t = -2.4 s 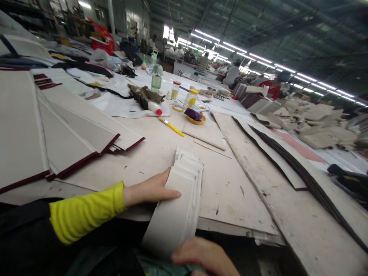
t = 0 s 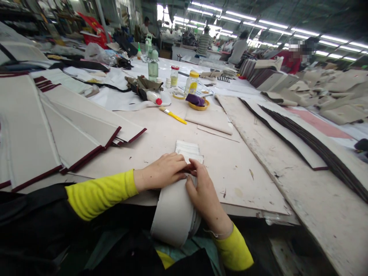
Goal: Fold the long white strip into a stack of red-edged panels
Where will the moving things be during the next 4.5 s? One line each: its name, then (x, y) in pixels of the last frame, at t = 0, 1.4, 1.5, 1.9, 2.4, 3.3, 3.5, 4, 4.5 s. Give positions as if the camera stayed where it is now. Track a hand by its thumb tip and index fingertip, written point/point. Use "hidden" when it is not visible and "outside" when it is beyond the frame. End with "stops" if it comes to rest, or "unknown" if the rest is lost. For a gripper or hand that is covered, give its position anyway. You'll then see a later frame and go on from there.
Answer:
left hand: (186, 177)/(188, 171) (165, 171)/(168, 172) (168, 161)/(170, 163) (183, 159)/(182, 157) (190, 168)/(197, 165) (192, 171)/(191, 166) (184, 172)/(185, 163) (179, 172)/(179, 166) (169, 171)/(174, 168)
right hand: (191, 177)/(189, 160) (179, 183)/(175, 171) (182, 184)/(176, 172) (186, 183)/(178, 174) (187, 184)/(182, 179) (195, 169)/(193, 157) (188, 172)/(187, 160) (181, 173)/(179, 164) (182, 173)/(180, 166)

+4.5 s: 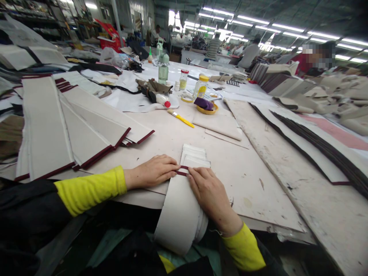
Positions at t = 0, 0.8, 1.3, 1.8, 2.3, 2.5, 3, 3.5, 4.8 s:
bunch of white red-edged strips: (180, 205) (175, 205) (173, 205) (172, 204) (172, 205) (172, 205) (175, 205) (178, 206) (181, 207)
left hand: (175, 175)/(180, 171) (198, 154)/(191, 154) (200, 154)/(191, 153) (200, 166)/(201, 159) (202, 168)/(207, 169) (203, 172)/(207, 170) (200, 167)/(202, 166) (191, 166)/(190, 160) (183, 192)/(178, 159)
right hand: (188, 177)/(186, 170) (195, 184)/(190, 171) (195, 184)/(190, 172) (195, 184)/(190, 173) (199, 183)/(194, 174) (200, 183)/(195, 175) (202, 180)/(197, 179) (194, 167)/(191, 158) (208, 166)/(213, 153)

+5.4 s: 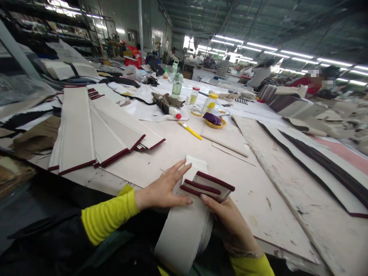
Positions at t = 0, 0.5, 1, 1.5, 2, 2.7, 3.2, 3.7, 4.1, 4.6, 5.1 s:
bunch of white red-edged strips: (186, 222) (162, 190) (86, 117) stops
bunch of white red-edged strips: (197, 163) (195, 198) (190, 203) (190, 212) (189, 211) (187, 213) (187, 213) (191, 216) (191, 219) (193, 212) (192, 210)
left hand: (189, 206)/(191, 168) (141, 164)/(150, 157) (87, 42)/(66, 19) (192, 172)/(194, 168) (193, 171)/(190, 171) (205, 183)/(212, 179) (206, 186)/(212, 184) (203, 185)/(210, 184) (199, 184)/(200, 179) (194, 183)/(193, 176) (190, 183)/(191, 179)
right hand: (202, 196)/(197, 181) (205, 196)/(194, 189) (196, 195)/(191, 192) (195, 205)/(193, 205) (196, 204)/(193, 205) (196, 204)/(194, 204) (195, 203)/(193, 204) (208, 190)/(214, 175) (206, 189)/(206, 179) (195, 182)/(193, 175) (196, 185)/(192, 179)

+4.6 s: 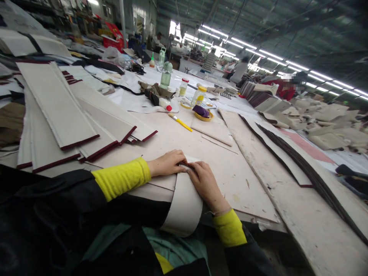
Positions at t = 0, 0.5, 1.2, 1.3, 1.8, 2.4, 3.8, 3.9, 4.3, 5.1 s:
left hand: (187, 171)/(186, 165) (184, 172)/(184, 168) (186, 159)/(185, 161) (186, 159)/(185, 161) (194, 165)/(198, 162) (199, 170)/(201, 171) (186, 168)/(183, 166) (184, 168)/(184, 166) (181, 157)/(183, 156) (194, 163)/(200, 164)
right hand: (189, 170)/(186, 165) (189, 173)/(186, 168) (193, 175)/(188, 169) (193, 174)/(188, 169) (193, 176)/(189, 173) (193, 177)/(190, 176) (188, 168)/(185, 166) (188, 170)/(185, 167) (189, 172)/(186, 166) (193, 173)/(190, 171)

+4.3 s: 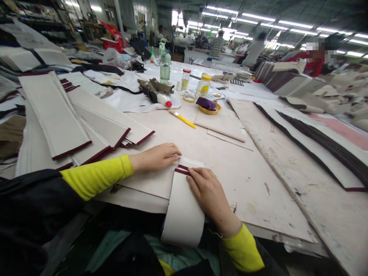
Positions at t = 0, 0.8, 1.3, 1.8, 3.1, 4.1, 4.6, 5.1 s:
left hand: (180, 161)/(183, 159) (196, 166)/(204, 166) (197, 171)/(202, 172) (197, 169)/(199, 168) (179, 165)/(182, 162) (186, 197)/(191, 187) unknown
right hand: (189, 179)/(186, 170) (194, 180)/(191, 177) (196, 176)/(197, 173) (194, 174)/(202, 155) (190, 175)/(188, 166) (203, 159)/(199, 155) (205, 163)/(200, 158) (224, 169)/(223, 158)

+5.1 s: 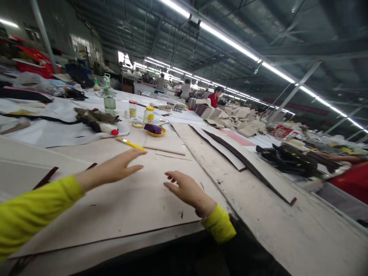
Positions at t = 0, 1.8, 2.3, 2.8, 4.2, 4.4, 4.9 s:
thick bunch of white red-edged strips: (221, 149) (223, 180) (196, 210) (154, 202) (118, 225) (118, 226) (120, 229)
left hand: (141, 164)/(144, 153) (188, 174)/(188, 175) (189, 174)/(190, 179) (155, 190)/(162, 183) (126, 217)/(110, 230) (130, 218)/(112, 236) (133, 207)/(124, 212)
right hand: (167, 183)/(166, 173) (240, 194)/(235, 181) unknown

